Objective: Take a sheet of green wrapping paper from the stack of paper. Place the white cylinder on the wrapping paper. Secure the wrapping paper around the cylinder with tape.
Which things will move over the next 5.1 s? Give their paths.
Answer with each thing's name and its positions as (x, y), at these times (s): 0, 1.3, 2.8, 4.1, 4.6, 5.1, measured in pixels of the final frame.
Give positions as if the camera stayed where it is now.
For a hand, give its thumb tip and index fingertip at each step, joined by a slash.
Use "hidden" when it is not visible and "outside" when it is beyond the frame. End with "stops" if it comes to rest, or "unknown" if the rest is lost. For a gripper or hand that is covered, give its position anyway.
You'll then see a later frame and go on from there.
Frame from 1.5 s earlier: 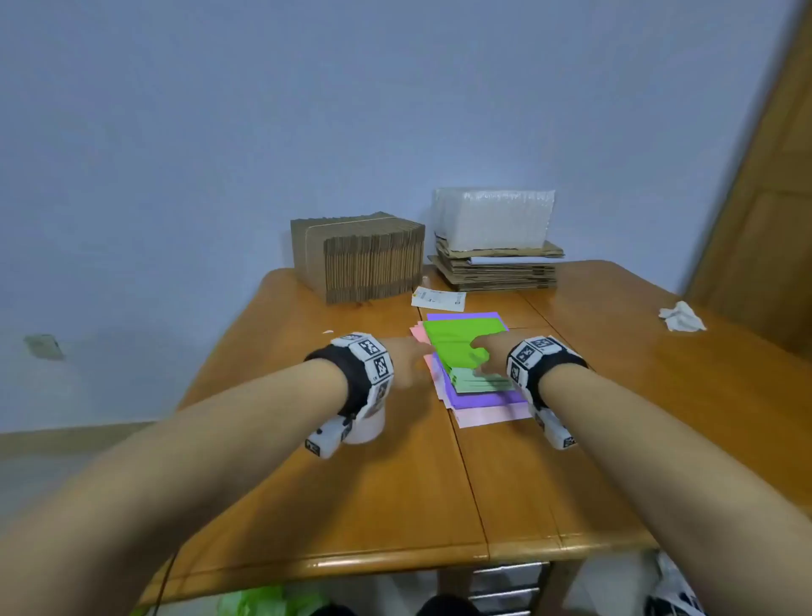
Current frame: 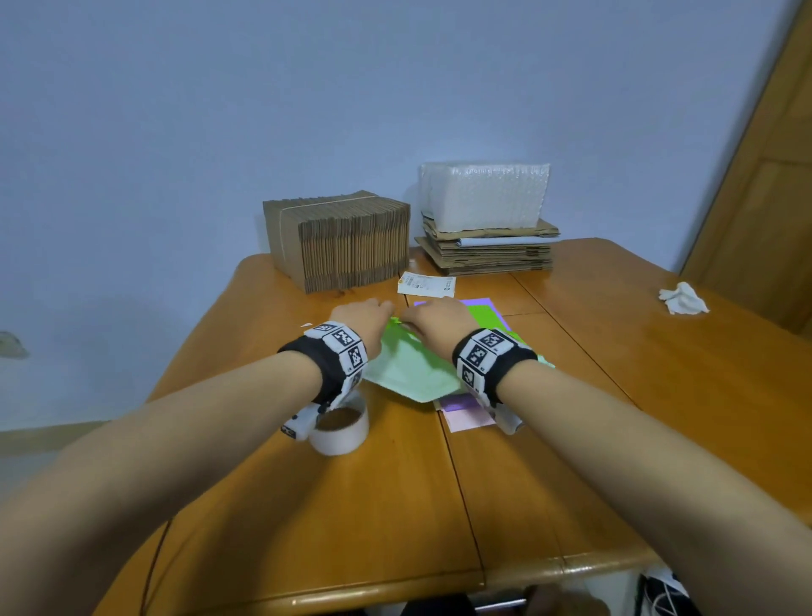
green plastic mailer bag: (409, 359) (239, 399) (268, 423) (323, 418) (332, 435) (331, 428)
white cylindrical roll: (339, 425) (313, 381) hidden (317, 427) stops
left hand: (369, 334)/(385, 313) (270, 428)/(248, 441) (293, 439)/(270, 444) (287, 424)/(270, 383) (314, 442)/(300, 407) (388, 481)/(355, 465)
right hand: (408, 322)/(407, 322) (301, 410)/(335, 371) (306, 433)/(319, 420) (358, 455)/(370, 472) (344, 454)/(371, 472) (373, 439)/(389, 455)

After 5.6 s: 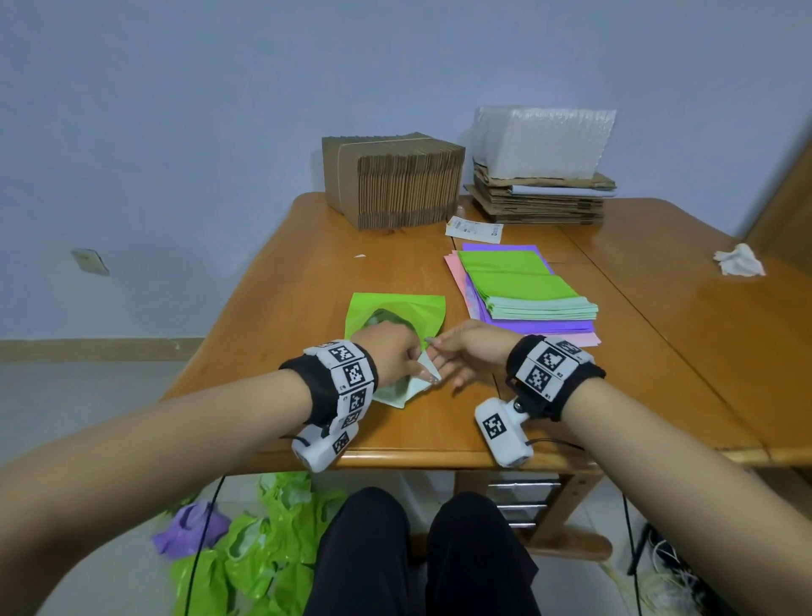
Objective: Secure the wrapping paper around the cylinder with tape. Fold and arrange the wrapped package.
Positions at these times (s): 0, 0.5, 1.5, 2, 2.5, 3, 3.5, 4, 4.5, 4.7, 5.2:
green plastic mailer bag: (396, 330) (398, 333) (401, 332) (406, 338) (406, 345) (405, 350) (405, 350) (405, 349) (410, 353) stops
left hand: (430, 374)/(409, 369) (432, 368)/(404, 366) (443, 365)/(437, 358) (435, 363)/(424, 373) (290, 245)/(291, 267) (291, 367)/(286, 362) (316, 338)/(316, 355) (330, 403)/(361, 385) (362, 376)/(346, 384) (364, 372)/(341, 389) (367, 386)/(336, 395)
right hand: (427, 342)/(425, 363) (422, 350)/(431, 365) (438, 358)/(443, 370) (445, 354)/(457, 368) (437, 385)/(460, 389) (450, 376)/(468, 361) (483, 397)/(456, 376) (464, 385)/(464, 379) (475, 384)/(474, 387) (473, 384)/(480, 395) (455, 394)/(479, 406)

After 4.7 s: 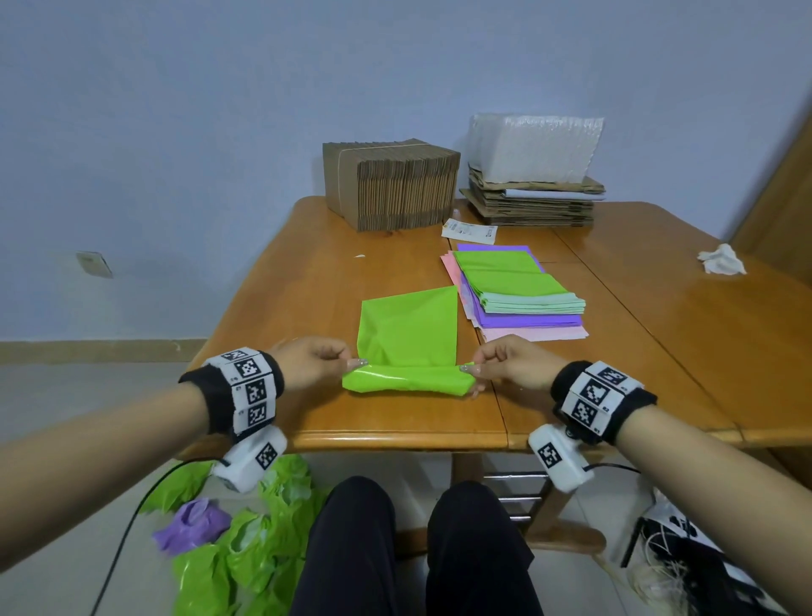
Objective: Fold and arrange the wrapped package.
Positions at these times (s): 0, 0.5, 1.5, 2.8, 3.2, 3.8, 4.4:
green plastic mailer bag: (409, 344) (409, 345) (412, 339) (406, 332) (402, 314) (400, 331) (403, 356)
left hand: (365, 360)/(343, 377) (368, 375)/(338, 383) (391, 400)/(379, 392) (397, 388)/(375, 374) (388, 350)/(374, 353) (375, 246)/(366, 259) (419, 341)/(403, 309)
right hand: (467, 371)/(473, 381) (450, 382)/(473, 391) (420, 393)/(435, 397) (442, 392)/(444, 368) (437, 355)/(438, 349) (437, 257)/(435, 259) (410, 327)/(408, 319)

